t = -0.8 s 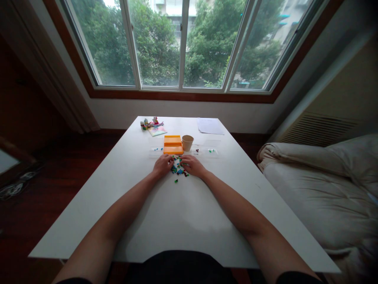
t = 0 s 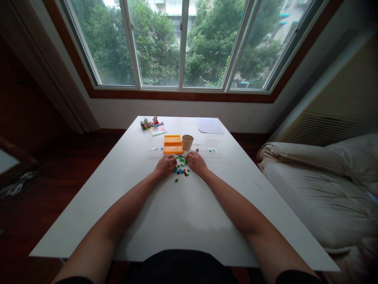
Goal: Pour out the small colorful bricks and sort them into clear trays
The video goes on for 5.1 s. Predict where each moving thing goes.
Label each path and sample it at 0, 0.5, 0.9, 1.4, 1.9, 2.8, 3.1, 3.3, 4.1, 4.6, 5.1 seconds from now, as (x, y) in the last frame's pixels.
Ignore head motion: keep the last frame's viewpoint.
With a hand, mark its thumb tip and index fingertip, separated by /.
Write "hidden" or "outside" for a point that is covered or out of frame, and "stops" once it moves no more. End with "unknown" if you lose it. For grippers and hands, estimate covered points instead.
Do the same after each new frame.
left hand: (176, 164)/(177, 165) (181, 170)/(180, 165) (179, 167)/(179, 165) (182, 175)/(185, 165) (177, 180)/(183, 162) (166, 156)/(169, 156) (156, 151)/(158, 150) (148, 150)/(149, 148) (154, 154)/(154, 153) (164, 156)/(166, 154) (165, 156)/(166, 156)
right hand: (189, 160)/(186, 161) (189, 160)/(187, 160) (189, 160)/(186, 161) (190, 159)/(187, 160) (191, 159)/(189, 159) (166, 193)/(170, 185) (173, 176)/(172, 171) (178, 169)/(176, 161) (182, 164)/(179, 157) (179, 164)/(175, 157) (176, 164)/(174, 162)

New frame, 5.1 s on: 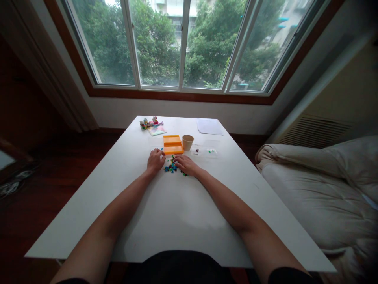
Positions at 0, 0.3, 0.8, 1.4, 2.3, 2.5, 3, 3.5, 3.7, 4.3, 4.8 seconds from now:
pile of small colorful bricks: (173, 166) (173, 167) (181, 164) stops
left hand: (164, 156)/(165, 156) (165, 157)/(167, 155) (176, 164)/(178, 159) (177, 167)/(179, 161) (173, 162)/(174, 155) (173, 162)/(173, 155) (171, 160)/(172, 155) (168, 158)/(171, 157) (167, 158)/(170, 157) (173, 163)/(175, 163) (174, 165)/(177, 163)
right hand: (175, 164)/(173, 162) (174, 165)/(171, 160) (186, 155)/(183, 157) (193, 155)/(192, 153) (182, 161)/(180, 156) (183, 160)/(181, 156) (182, 161)/(181, 157) (184, 158)/(184, 160) (184, 156)/(183, 158) (183, 159)/(182, 158) (181, 162)/(179, 157)

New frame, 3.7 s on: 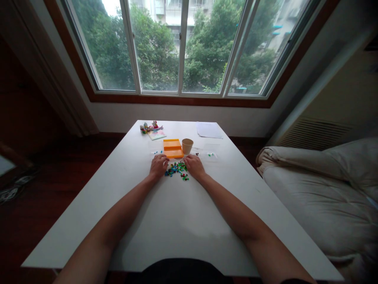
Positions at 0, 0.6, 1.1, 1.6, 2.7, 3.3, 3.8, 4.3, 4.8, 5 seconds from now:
left hand: (167, 162)/(169, 161) (173, 167)/(174, 167) (174, 169)/(177, 167) (176, 170)/(180, 168) (173, 166)/(175, 167) (176, 170)/(178, 168) (179, 175)/(183, 170) (180, 177)/(185, 171) (181, 177)/(183, 174) (180, 175)/(181, 175)

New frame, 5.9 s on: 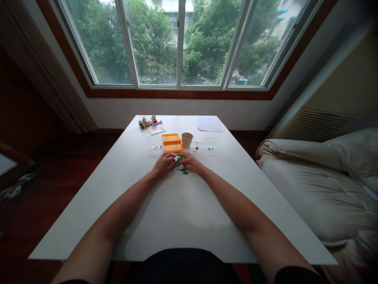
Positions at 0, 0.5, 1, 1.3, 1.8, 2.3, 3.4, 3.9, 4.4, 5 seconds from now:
left hand: (176, 162)/(177, 164) (176, 164)/(179, 162) (175, 163)/(176, 164) (176, 164)/(178, 163) (177, 164)/(179, 160) (177, 163)/(180, 159) (174, 161)/(176, 163) (164, 157)/(169, 157) (166, 157)/(169, 157) (163, 154)/(165, 153)
right hand: (184, 163)/(178, 166) (186, 160)/(180, 161) (185, 160)/(181, 160) (184, 160)/(180, 159) (184, 161)/(180, 161) (184, 162)/(179, 160) (183, 159)/(181, 159) (183, 159)/(181, 159) (179, 163)/(176, 158) (175, 164)/(172, 159)

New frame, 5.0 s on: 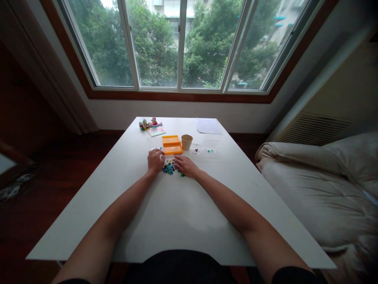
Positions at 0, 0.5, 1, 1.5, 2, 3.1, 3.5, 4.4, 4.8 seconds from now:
left hand: (163, 155)/(165, 155) (162, 156)/(164, 155) (164, 155)/(165, 153) (164, 153)/(165, 148) (164, 156)/(167, 152) (167, 159)/(170, 159) stops
right hand: (175, 166)/(171, 161) (172, 166)/(169, 161) (172, 165)/(169, 160) (179, 158)/(176, 160) (188, 153)/(187, 154) (189, 162)/(187, 161) (187, 160)/(187, 161) (212, 147)/(211, 147) (208, 150)/(207, 149)

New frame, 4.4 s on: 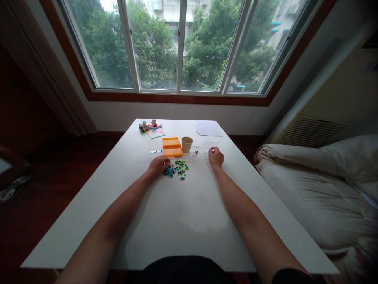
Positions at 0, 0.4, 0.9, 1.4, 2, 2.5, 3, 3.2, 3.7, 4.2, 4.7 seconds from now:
left hand: (168, 162)/(170, 163) (168, 162)/(170, 163) (169, 163)/(171, 162) (169, 163)/(171, 163) (169, 163)/(171, 162) (169, 163)/(171, 163) (169, 163)/(171, 162) (169, 163)/(171, 163) (177, 167)/(178, 168) (185, 178)/(184, 176) (179, 171)/(182, 170)
right hand: (211, 150)/(211, 149) (207, 153)/(207, 151) (202, 153)/(202, 152) (200, 154)/(199, 154) (197, 155)/(196, 155) (196, 156)/(195, 156) (195, 156)/(195, 154) (195, 155)/(194, 154) (195, 154)/(194, 153) (201, 151)/(200, 151) (208, 151)/(204, 151)

